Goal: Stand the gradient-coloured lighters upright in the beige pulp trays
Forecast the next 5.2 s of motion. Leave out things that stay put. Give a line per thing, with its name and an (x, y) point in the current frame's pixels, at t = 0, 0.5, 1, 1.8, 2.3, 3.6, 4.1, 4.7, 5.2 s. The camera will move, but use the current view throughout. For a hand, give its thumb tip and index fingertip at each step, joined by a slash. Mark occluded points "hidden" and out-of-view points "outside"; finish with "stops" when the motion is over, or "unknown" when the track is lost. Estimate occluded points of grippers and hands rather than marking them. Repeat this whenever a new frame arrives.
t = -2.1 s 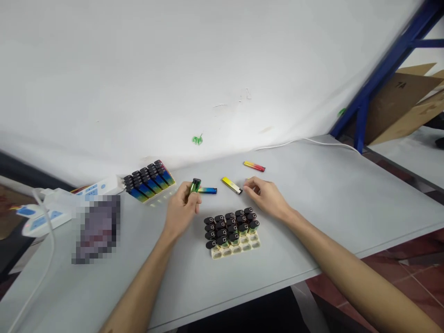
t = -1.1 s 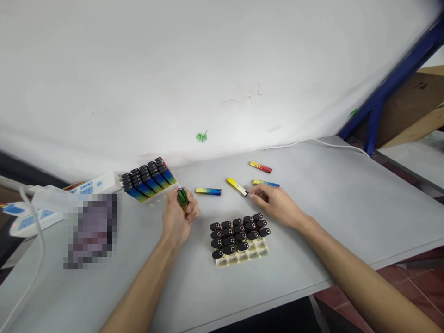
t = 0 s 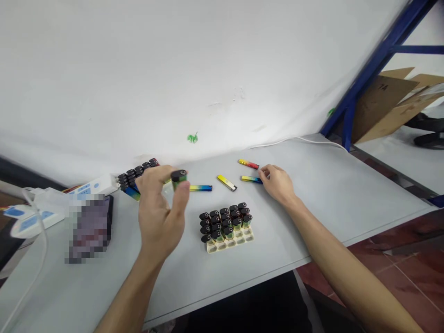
green-yellow gradient lighter: (179, 179) (249, 235) (239, 231) stops
white-yellow gradient lighter: (226, 182) (226, 182) (226, 182) (226, 182) (229, 183) (178, 194) (175, 196) (181, 183) (242, 217)
left hand: (185, 184)/(184, 177) (245, 236)/(255, 234) (242, 233)/(243, 230) (212, 215)/(217, 204) (210, 191)/(211, 181) (176, 179)/(184, 195) (173, 181)/(178, 197) (185, 181)/(186, 181) (235, 219)/(242, 212)
right hand: (261, 172)/(260, 174) (259, 174)/(258, 177) (259, 176)/(258, 178) (246, 177)/(244, 179) (231, 186)/(232, 181) (237, 187)/(234, 190) (236, 188)/(234, 192) (241, 184)/(239, 188) (263, 171)/(261, 173)

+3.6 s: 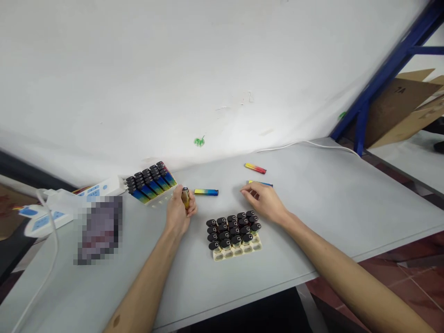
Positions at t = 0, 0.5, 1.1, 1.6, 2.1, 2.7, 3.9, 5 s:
white-yellow gradient lighter: (185, 198) (182, 200) (188, 187) (253, 228) (256, 232) (258, 236) stops
blue-yellow gradient lighter: (206, 191) (206, 191) (206, 191) (206, 191) (206, 191) (211, 192) (190, 196) (182, 197)
left hand: (183, 183)/(191, 199) (180, 185)/(185, 201) (192, 186)/(193, 185) (246, 230)/(255, 223) (260, 240)/(265, 236) (211, 196)/(213, 190) (189, 188)/(198, 187) (183, 186)/(189, 198)
right hand: (245, 192)/(241, 195) (243, 193)/(241, 197) (248, 189)/(246, 193) (271, 176)/(269, 178) (267, 180)/(265, 181) (266, 180)/(265, 180) (258, 183)/(257, 182) (258, 183)/(257, 184)

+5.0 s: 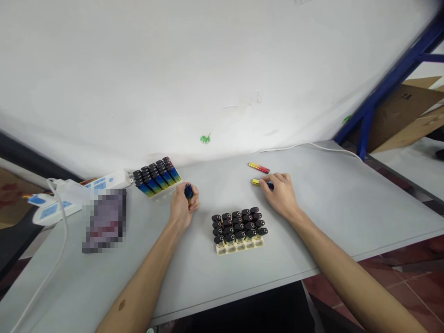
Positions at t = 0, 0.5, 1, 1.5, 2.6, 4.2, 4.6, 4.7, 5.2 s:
blue-yellow gradient lighter: (188, 191) (187, 192) (181, 202) (211, 256) (219, 247) stops
red-yellow gradient lighter: (259, 167) (259, 167) (257, 166) (268, 169) (233, 187) (188, 173) (229, 253) (235, 258) (237, 247)
blue-yellow gradient lighter: (262, 184) (262, 184) (262, 184) (262, 184) (262, 184) (264, 183) (281, 173) (279, 173) (266, 169)
left hand: (189, 181)/(194, 193) (187, 182)/(191, 190) (187, 202)/(183, 197) (213, 259)/(213, 248) (238, 192)/(235, 188) (193, 167)/(193, 167) (226, 251)/(225, 232) (233, 254)/(236, 241) (236, 248)/(239, 246)
right hand: (261, 181)/(260, 183) (261, 181)/(261, 181) (266, 170)/(267, 167) (272, 174)/(274, 171) (241, 189)/(238, 183) (271, 189)/(277, 188) (277, 166)/(275, 167) (276, 165)/(274, 166) (269, 171)/(271, 168)

